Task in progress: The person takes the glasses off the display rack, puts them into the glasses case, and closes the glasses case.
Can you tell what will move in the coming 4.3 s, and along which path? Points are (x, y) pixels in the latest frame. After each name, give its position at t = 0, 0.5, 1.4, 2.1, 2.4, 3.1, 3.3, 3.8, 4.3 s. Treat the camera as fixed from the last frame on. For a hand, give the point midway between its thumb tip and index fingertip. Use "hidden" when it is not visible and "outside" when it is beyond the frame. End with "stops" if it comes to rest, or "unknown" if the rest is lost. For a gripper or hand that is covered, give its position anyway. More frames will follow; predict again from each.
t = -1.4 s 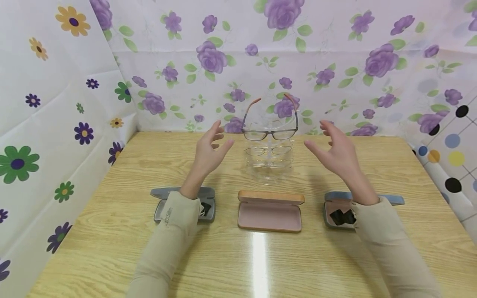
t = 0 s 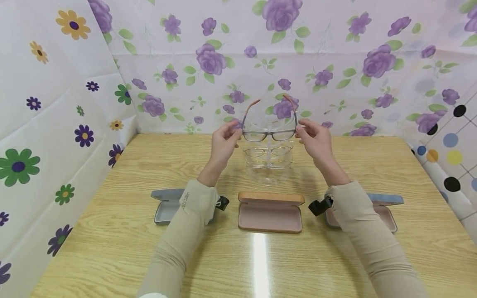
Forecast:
dark-framed glasses with orange temple tips: (269, 134) (270, 134) (268, 134) (269, 136) (270, 137) (272, 145) (272, 147) (275, 154) (274, 163)
left hand: (238, 127) (240, 128) (238, 127) (237, 129) (236, 130) (236, 137) (236, 139) (238, 144) (237, 152)
right hand: (292, 124) (291, 125) (293, 123) (295, 125) (297, 126) (302, 132) (303, 134) (305, 141) (305, 150)

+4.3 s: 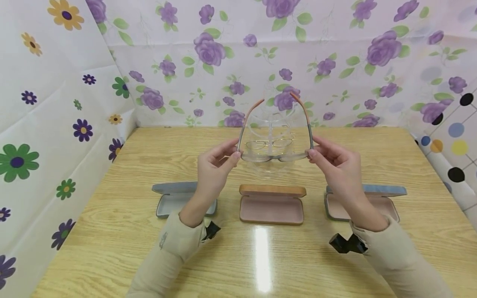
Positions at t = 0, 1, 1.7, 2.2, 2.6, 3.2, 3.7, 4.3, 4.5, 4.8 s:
dark-framed glasses with orange temple tips: (275, 156) (275, 172) (275, 179) (274, 184) (274, 187) (274, 192) stops
left hand: (237, 146) (238, 162) (240, 169) (240, 174) (240, 177) (242, 181) (243, 183) stops
right hand: (307, 143) (307, 159) (305, 166) (304, 171) (302, 174) (303, 179) stops

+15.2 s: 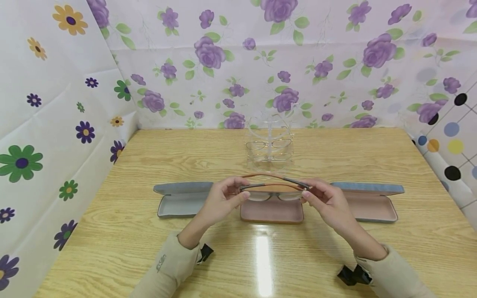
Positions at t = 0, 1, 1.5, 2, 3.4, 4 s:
dark-framed glasses with orange temple tips: (274, 192) (274, 192) (272, 193) (266, 193) (238, 197) (224, 198)
left hand: (247, 188) (244, 187) (243, 188) (236, 189) (209, 192) (198, 194)
right hand: (296, 187) (295, 188) (295, 189) (289, 192) (261, 193) (248, 193)

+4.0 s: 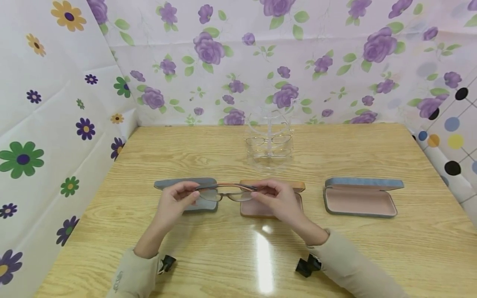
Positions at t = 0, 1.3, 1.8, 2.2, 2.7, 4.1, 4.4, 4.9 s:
dark-framed glasses with orange temple tips: (224, 194) (199, 200) (191, 201) stops
left hand: (198, 190) (174, 196) (168, 197) (164, 197) (162, 197) (164, 198) (160, 194) (156, 180)
right hand: (248, 189) (224, 196) (215, 196) (211, 197) (210, 196) (208, 199) (211, 198) (213, 178)

